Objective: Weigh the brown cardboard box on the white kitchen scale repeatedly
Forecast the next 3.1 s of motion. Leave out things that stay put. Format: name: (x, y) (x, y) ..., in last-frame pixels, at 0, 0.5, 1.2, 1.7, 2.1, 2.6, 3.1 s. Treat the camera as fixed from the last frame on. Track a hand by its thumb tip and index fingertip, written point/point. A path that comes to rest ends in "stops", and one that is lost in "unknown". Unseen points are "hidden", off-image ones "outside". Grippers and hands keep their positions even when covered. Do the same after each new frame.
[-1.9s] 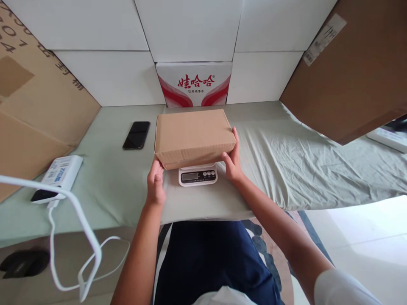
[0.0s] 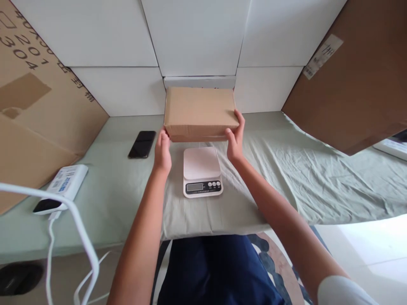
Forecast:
brown cardboard box: (201, 114) (201, 128) (202, 128) (201, 128) (200, 122) (205, 147) (203, 149)
right hand: (229, 133)/(235, 114) (221, 134)/(225, 123) (223, 133)/(228, 122) (220, 135)/(225, 122) (220, 142)/(233, 120) (232, 171)/(244, 145) (230, 169)/(240, 144)

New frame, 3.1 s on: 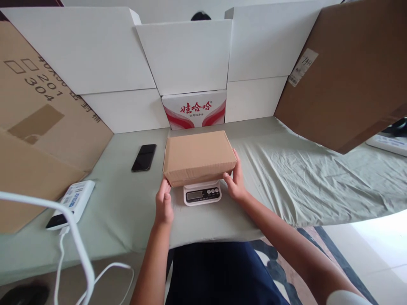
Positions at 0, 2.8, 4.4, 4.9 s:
brown cardboard box: (199, 158) (197, 138) (196, 131) (198, 146)
right hand: (224, 174)/(233, 150) (220, 139)/(227, 127) (216, 146)/(224, 127) (224, 168)/(234, 143)

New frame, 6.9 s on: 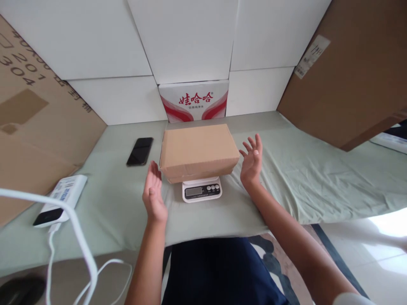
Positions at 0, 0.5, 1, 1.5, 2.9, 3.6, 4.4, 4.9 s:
brown cardboard box: (199, 152) (199, 152) (199, 152) (199, 152) (199, 152) (199, 151) (196, 128) (196, 131)
right hand: (254, 151)/(257, 134) (254, 150)/(252, 135) (252, 149)/(248, 137) (251, 149)/(246, 137) (249, 148)/(243, 139) (239, 157)/(235, 141) (216, 132)/(222, 118) (218, 132)/(224, 119)

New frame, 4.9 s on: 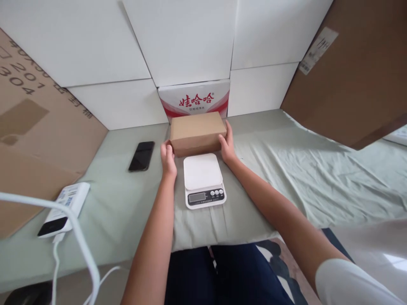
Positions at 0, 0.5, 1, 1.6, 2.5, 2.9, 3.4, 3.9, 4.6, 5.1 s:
brown cardboard box: (198, 134) (198, 134) (198, 134) (198, 134) (194, 132) (199, 131) (203, 158) (202, 157) (202, 157) (202, 152)
left hand: (167, 144)/(169, 141) (156, 145)/(160, 141) (156, 144)/(162, 139) (163, 143)/(169, 140) (157, 144)/(173, 138) (156, 160)/(171, 145) (159, 198)/(173, 173) (159, 196)/(172, 171) (144, 199)/(148, 171) (161, 187)/(169, 163)
right hand: (220, 135)/(226, 121) (227, 131)/(231, 123) (228, 131)/(229, 123) (227, 131)/(227, 124) (217, 136)/(219, 123) (226, 150)/(236, 125) (233, 173)/(241, 146) (231, 172)/(239, 145) (256, 156)/(252, 140) (236, 162)/(242, 136)

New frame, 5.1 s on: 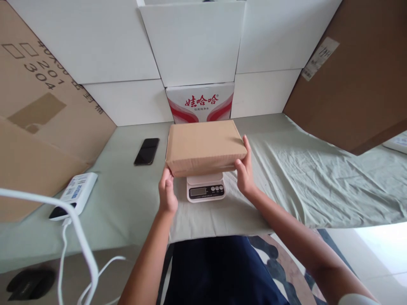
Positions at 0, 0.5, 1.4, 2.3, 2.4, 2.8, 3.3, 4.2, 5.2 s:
brown cardboard box: (205, 147) (202, 130) (201, 133) (201, 126) (200, 129) (204, 150) (203, 152) (203, 152) (206, 150)
left hand: (166, 177)/(173, 156) (172, 143)/(179, 137) (169, 141)/(177, 137) unknown
right hand: (237, 157)/(243, 134) (222, 135)/(226, 123) (221, 138)/(227, 124) (223, 145)/(234, 123) (224, 153)/(237, 128) (232, 170)/(240, 146) (234, 168)/(240, 146) (236, 165)/(240, 145) (238, 161)/(241, 140)

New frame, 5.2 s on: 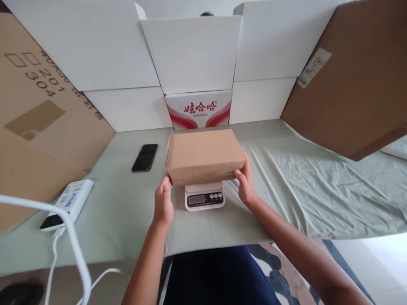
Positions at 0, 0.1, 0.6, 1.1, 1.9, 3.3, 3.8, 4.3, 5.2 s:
brown cardboard box: (205, 157) (206, 147) (201, 137) (201, 138) (204, 134) (201, 159) (201, 159) (201, 160) (201, 125)
left hand: (164, 183)/(175, 168) (163, 170)/(173, 156) (172, 148)/(178, 143) (156, 147)/(168, 141) (168, 163)/(175, 148) (158, 194)/(168, 174) (159, 195)/(168, 175) (158, 195)/(166, 174) (162, 155)/(168, 141)
right hand: (236, 168)/(239, 147) (236, 161)/(243, 138) (218, 143)/(224, 129) (225, 142)/(232, 128) (224, 157)/(240, 134) (234, 176)/(237, 151) (234, 175)/(237, 150) (236, 172)/(240, 148) (234, 144)/(240, 120)

